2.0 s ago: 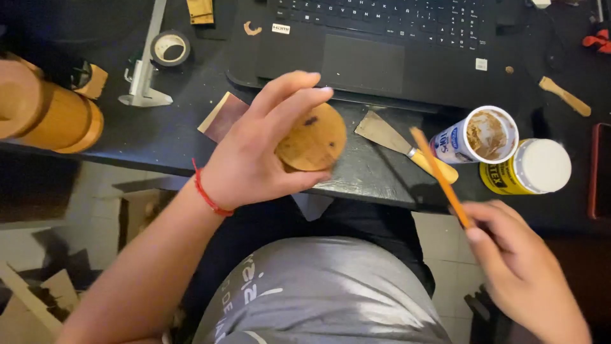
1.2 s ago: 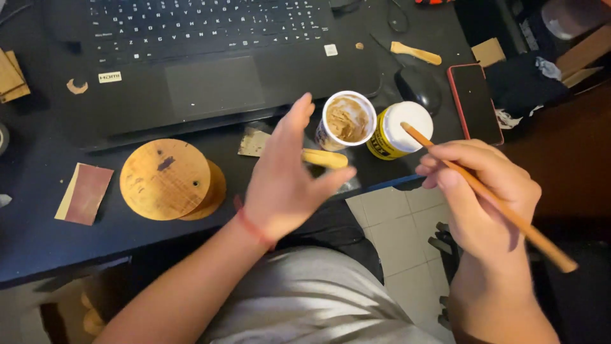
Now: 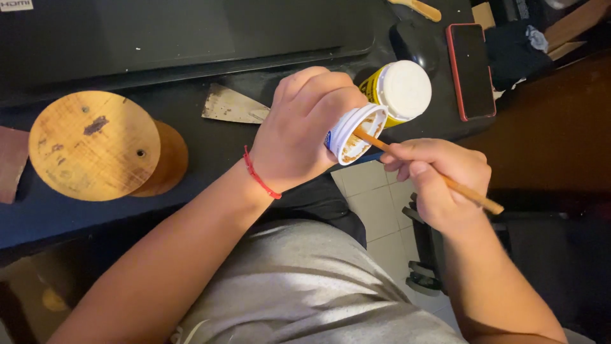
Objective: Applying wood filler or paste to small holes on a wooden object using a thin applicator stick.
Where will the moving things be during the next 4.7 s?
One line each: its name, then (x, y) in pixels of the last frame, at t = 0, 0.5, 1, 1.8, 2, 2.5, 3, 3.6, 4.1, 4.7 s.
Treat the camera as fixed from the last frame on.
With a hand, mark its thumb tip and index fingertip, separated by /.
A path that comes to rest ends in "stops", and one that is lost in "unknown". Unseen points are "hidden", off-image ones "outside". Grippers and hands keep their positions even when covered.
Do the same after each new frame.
round wooden cylinder with holes: (105, 147) (105, 147) (105, 147) (105, 147) (105, 147) (105, 147) (125, 204) (135, 193) (127, 181) (122, 158)
thin orange applicator stick: (428, 171) (424, 164) (429, 144) (449, 122) (402, 125) (345, 147) (339, 192) (283, 188) (281, 203) (286, 189)
white and blue plastic cup of filler: (349, 132) (346, 131) (346, 132) (344, 70) (319, 91) stops
left hand: (369, 126)/(361, 104) (365, 129)/(358, 96) (361, 123)/(361, 98) (359, 110)/(319, 26) (339, 125)/(279, 32) (189, 208)/(69, 105) (171, 204)/(94, 161) (187, 210)/(105, 148) (180, 203)/(109, 141) (175, 192)/(98, 125)
right hand: (416, 157)/(393, 153) (409, 146)/(390, 142) (420, 136)/(397, 138) (467, 133)/(451, 114) (423, 131)/(398, 117) (375, 141)/(341, 144) (364, 191)/(341, 188) (289, 185)/(283, 180) (275, 207)/(278, 203) (279, 204)/(282, 178)

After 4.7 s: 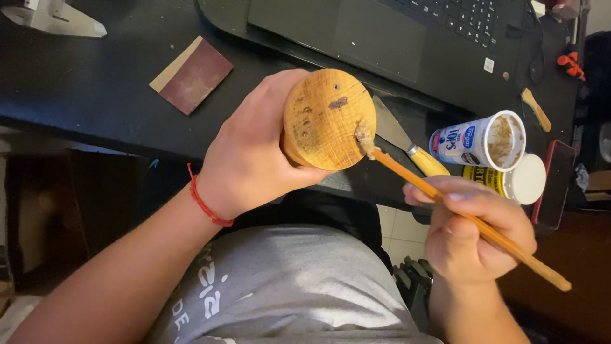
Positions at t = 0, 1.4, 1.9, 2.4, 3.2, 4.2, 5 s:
thin orange applicator stick: (464, 212) (507, 132) (516, 148) (439, 222) (439, 216) (436, 215) (442, 209)
right hand: (460, 223)/(453, 201) (457, 98)/(458, 138) (525, 135)/(511, 130) (423, 203)/(413, 191) (448, 217)/(437, 197) (419, 209)/(418, 194) (417, 201)/(416, 198)

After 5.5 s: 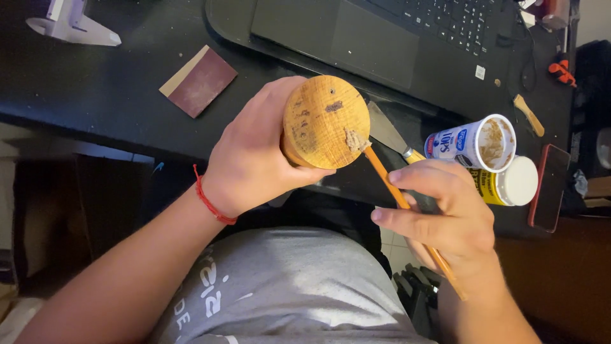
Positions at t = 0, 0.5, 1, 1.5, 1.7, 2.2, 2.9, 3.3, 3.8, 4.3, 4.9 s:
thin orange applicator stick: (410, 213) (430, 209) (401, 205) (407, 198) (399, 196) (432, 179) (411, 178) (418, 174) (401, 129) (395, 125) (405, 117)
right hand: (390, 200)/(376, 213) (446, 235)/(391, 189) (390, 207)/(384, 196) (403, 221)/(376, 205) (406, 217)/(374, 207) (428, 192)/(430, 163) (413, 190)/(407, 164) (425, 179)/(396, 168) (396, 131)/(380, 108) (397, 137)/(387, 118) (429, 126)/(403, 107)

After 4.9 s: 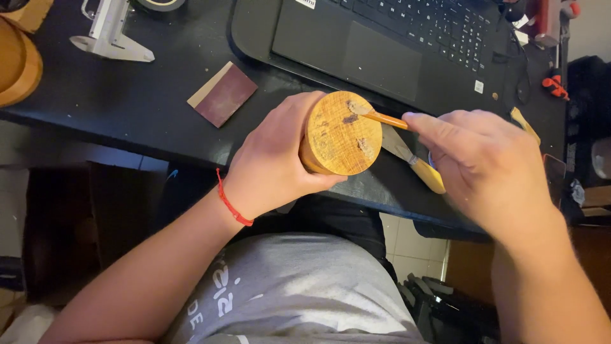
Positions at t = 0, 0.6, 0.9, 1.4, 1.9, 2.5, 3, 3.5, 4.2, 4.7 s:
thin orange applicator stick: (412, 127) (414, 125) (405, 128) (415, 127) (414, 124) (412, 122) (402, 121) (396, 125) (403, 124) (412, 117)
right hand: (434, 135)/(410, 118) (431, 135)/(410, 113) (428, 141)/(403, 119) (430, 132)/(409, 118) (428, 125)/(410, 113) (433, 116)/(416, 123) (411, 126)/(396, 103) (400, 129)/(387, 111) (417, 128)/(397, 114) (417, 115)/(410, 111)

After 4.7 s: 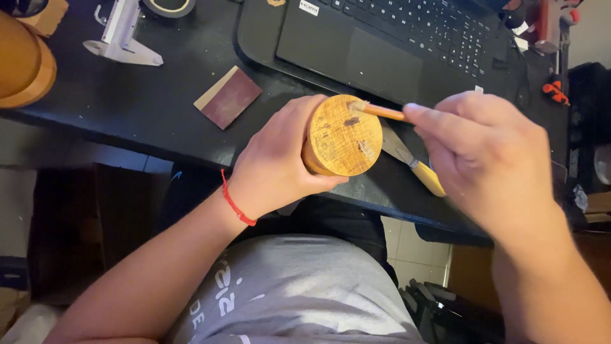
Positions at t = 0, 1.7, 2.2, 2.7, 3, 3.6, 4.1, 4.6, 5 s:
thin orange applicator stick: (412, 118) (445, 123) (435, 178) (414, 183) (403, 174) (387, 166) (387, 168) (490, 158) (464, 112)
right hand: (418, 117)/(410, 113) (443, 129)/(450, 121) (428, 179)/(427, 170) (414, 190)/(404, 170) (411, 184)/(405, 159) (393, 170)/(389, 162) (395, 171)/(388, 167) (485, 160)/(483, 142) (503, 95)/(515, 84)

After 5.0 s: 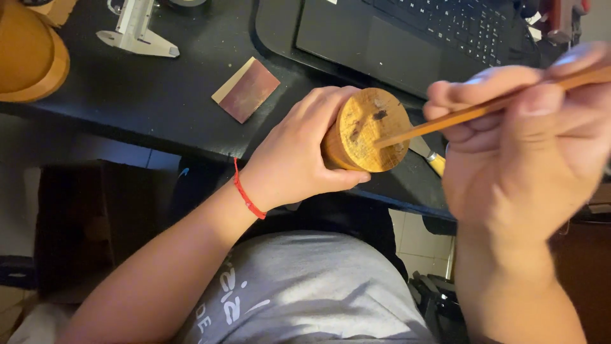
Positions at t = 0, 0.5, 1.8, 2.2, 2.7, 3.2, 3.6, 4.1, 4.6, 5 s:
thin orange applicator stick: (496, 104) (477, 101) (533, 149) (509, 130) (479, 106) (478, 99) (495, 186) (415, 230) (395, 224) (405, 225)
right hand: (542, 86)/(553, 75) (482, 96)/(507, 87) (564, 176)/(523, 165) (491, 128)/(425, 133) (425, 107)/(388, 137) (434, 94)/(401, 127) (466, 186)/(429, 154) (386, 210)/(383, 185) (380, 206)/(363, 199) (384, 211)/(367, 201)

